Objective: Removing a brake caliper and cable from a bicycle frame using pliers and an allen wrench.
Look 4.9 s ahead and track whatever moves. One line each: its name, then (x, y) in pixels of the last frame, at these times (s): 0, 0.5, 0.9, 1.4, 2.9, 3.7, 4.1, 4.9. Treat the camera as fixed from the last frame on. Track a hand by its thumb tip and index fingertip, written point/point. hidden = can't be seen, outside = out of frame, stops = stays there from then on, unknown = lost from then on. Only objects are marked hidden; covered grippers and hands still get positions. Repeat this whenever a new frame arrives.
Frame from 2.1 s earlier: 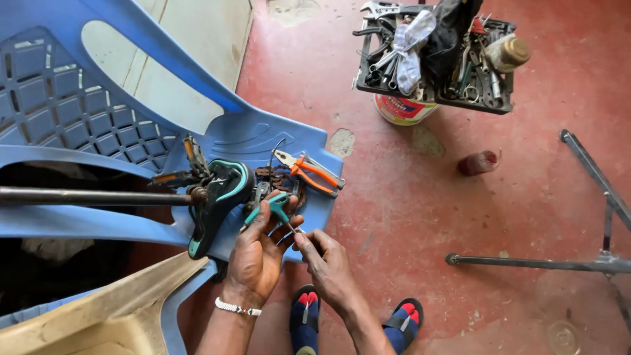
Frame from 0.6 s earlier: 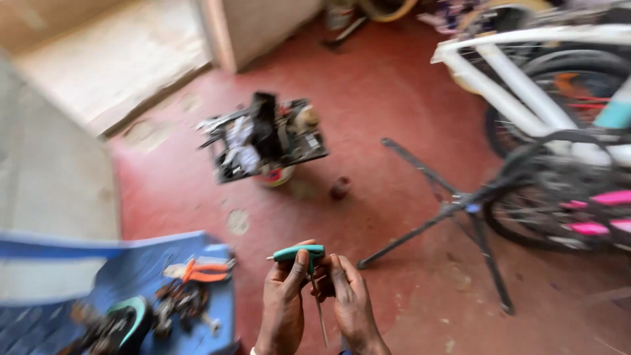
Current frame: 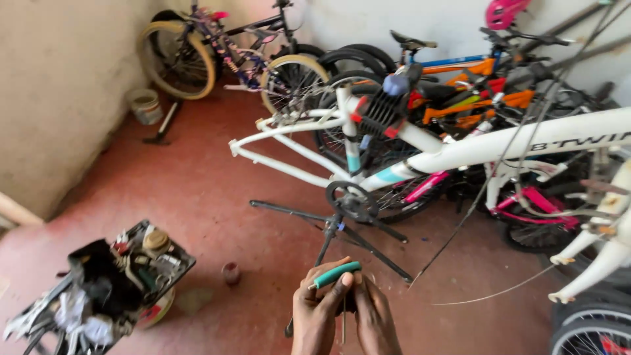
teal T-handle allen wrench: (340, 273) (396, 152) (433, 68) (396, 66) (406, 59) (398, 53) (402, 53) (409, 36)
white bicycle frame with handlebar: (444, 158) (444, 158) (444, 158) (444, 158) (444, 158) (439, 149) (435, 148) (430, 147)
black bike repair stand with clamp: (357, 177) (357, 177) (357, 177) (371, 114) (379, 97) (362, 58) (362, 58) (381, 42)
left hand: (350, 274)/(350, 264) (396, 147)/(407, 150) (350, 1)/(354, 31) (372, 135)/(372, 135) (365, 134)/(367, 138) (384, 57)/(410, 25) (377, 62)/(397, 58) (396, 35)/(403, 47)
right hand: (351, 265)/(339, 283) (399, 161)/(381, 162) (416, 64)/(410, 81) (391, 71)/(398, 78) (403, 61)/(408, 65) (393, 57)/(396, 57) (397, 55)/(401, 55) (396, 38)/(394, 37)

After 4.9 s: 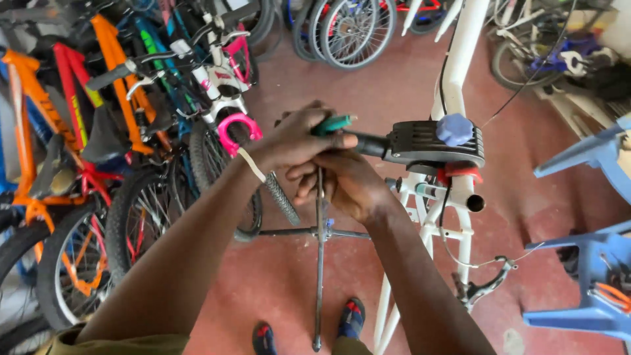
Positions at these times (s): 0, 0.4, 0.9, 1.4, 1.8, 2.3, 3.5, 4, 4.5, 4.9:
teal T-handle allen wrench: (330, 126) (300, 106) (304, 100) (302, 101) (297, 98) (300, 95) (303, 140) stops
black bike repair stand with clamp: (323, 177) (322, 174) (322, 175) (321, 174) (321, 174) (322, 172) (317, 186) stops
left hand: (354, 144)/(336, 138) (319, 111)/(294, 133) (306, 104)/(296, 117) (297, 108)/(296, 118) (296, 109)/(294, 118) (296, 106)/(296, 116) (303, 145)/(299, 153) stops
right hand: (311, 153)/(298, 158) (319, 193)/(327, 197) (322, 202)/(327, 207) (317, 194)/(317, 201) (320, 197)/(331, 202) (330, 201)/(338, 204) (330, 200)/(325, 195) (337, 189)/(339, 195) (335, 188)/(341, 191) (339, 197)/(339, 199)

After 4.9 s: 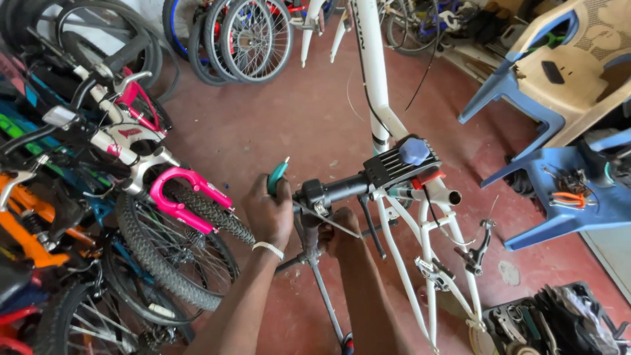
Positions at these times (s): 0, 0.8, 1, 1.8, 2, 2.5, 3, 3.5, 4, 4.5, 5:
teal T-handle allen wrench: (276, 177) (277, 179) (276, 177) (449, 238) (509, 215) (592, 211) outside outside outside outside outside
white bicycle frame with handlebar: (385, 116) (385, 116) (385, 116) (385, 116) (385, 116) (385, 116) (385, 116) (385, 116) (392, 99) (401, 108) (403, 110)
black bike repair stand with clamp: (311, 221) (311, 224) (312, 223) (331, 226) (331, 226) (339, 219) (340, 214) (307, 218) (311, 215) (288, 214) (288, 214)
left hand: (278, 181)/(276, 194) (277, 183)/(277, 198) (278, 180)/(278, 194) (471, 237)/(441, 242) (541, 202)/(497, 211) (454, 160)/(448, 133) (458, 153)/(447, 124) (404, 133)/(397, 138) (406, 104)/(392, 117) outside outside
right hand: (332, 218)/(334, 222) (335, 216)/(331, 221) (341, 204)/(329, 220) (450, 266)/(443, 279) (503, 244)/(488, 249) (614, 227)/(589, 225) outside/(619, 167) outside outside outside outside

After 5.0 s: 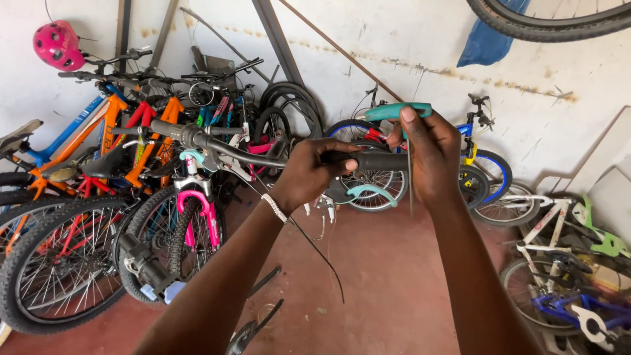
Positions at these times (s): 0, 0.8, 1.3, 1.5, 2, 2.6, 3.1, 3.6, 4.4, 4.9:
teal T-handle allen wrench: (399, 111) (376, 101) (376, 103) (373, 105) (365, 112) (356, 166) (353, 166) (348, 158) (341, 175) (353, 167)
white bicycle frame with handlebar: (246, 281) (253, 267) (257, 263) (260, 258) (255, 258) (258, 267) (258, 267) hidden hidden (256, 278)
left hand: (355, 163)/(358, 149) (358, 145)/(358, 145) (360, 147)/(361, 145) (359, 148)/(363, 148) (351, 164)/(343, 170) (360, 121)/(356, 154) (358, 122)/(357, 157) (359, 123)/(353, 159) (356, 129)/(339, 170) (359, 148)/(337, 168)
right hand: (407, 112)/(392, 120) (380, 100)/(376, 117) (381, 101)/(374, 117) (376, 103)/(372, 122) (368, 110)/(367, 125) (356, 152)/(355, 163) (352, 155)/(349, 165) (342, 140)/(345, 153) (332, 147)/(335, 162) (342, 149)/(343, 162)

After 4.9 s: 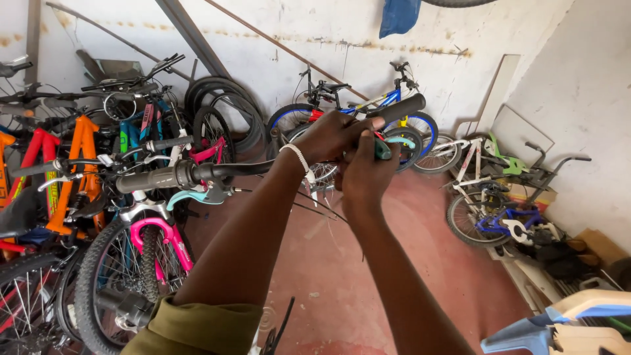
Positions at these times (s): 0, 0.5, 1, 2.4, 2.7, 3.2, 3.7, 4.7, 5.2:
teal T-handle allen wrench: (380, 148) (378, 151) (379, 142) (370, 150) (372, 153) (383, 119) (378, 98) (373, 141) (394, 161)
white bicycle frame with handlebar: (268, 286) (261, 294) hidden (267, 274) (265, 272) (270, 279) (268, 272) (267, 275) (259, 281)
left hand: (381, 128)/(356, 153) (365, 124)/(353, 142) (354, 128)/(356, 131) (359, 131)/(356, 130) (360, 130)/(354, 126) (359, 109)/(352, 119) (356, 106)/(350, 117) (359, 121)/(354, 126) (359, 125)/(352, 129)
right hand: (365, 133)/(367, 146) (353, 147)/(377, 151) (369, 121)/(379, 134) (355, 144)/(358, 164) (367, 166)/(367, 163) (395, 114)/(413, 107) (382, 113)/(370, 87) (381, 150)/(373, 133) (380, 140)/(381, 136)

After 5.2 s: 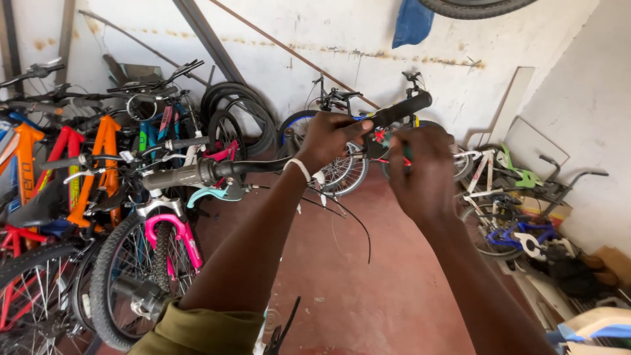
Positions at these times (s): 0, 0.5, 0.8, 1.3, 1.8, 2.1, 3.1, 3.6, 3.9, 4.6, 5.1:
teal T-handle allen wrench: (404, 161) (390, 106) (374, 89) (298, 217) (301, 220) (299, 217) (307, 211) (311, 218) (307, 216) (313, 209) (294, 226)
white bicycle frame with handlebar: (270, 272) (263, 277) (258, 283) (252, 296) (257, 293) (257, 293) (258, 298) stops
left hand: (372, 126)/(365, 130) (287, 143)/(290, 143) (251, 179)/(255, 190) (266, 193)/(265, 196) (267, 187)/(269, 192) (269, 190)/(272, 192) (275, 192)/(280, 197) (272, 192)/(274, 204) (273, 192)/(272, 206) (278, 191)/(278, 194) (280, 195)/(280, 195)
right hand: (392, 140)/(392, 136) (376, 108)/(379, 97) (366, 90)/(373, 76) (293, 216)/(293, 209) (294, 216)/(293, 214) (298, 207)/(293, 209) (295, 204)/(296, 202) (299, 200)/(297, 216) (283, 219)/(303, 208) (311, 205)/(342, 164) (303, 224)/(292, 215)

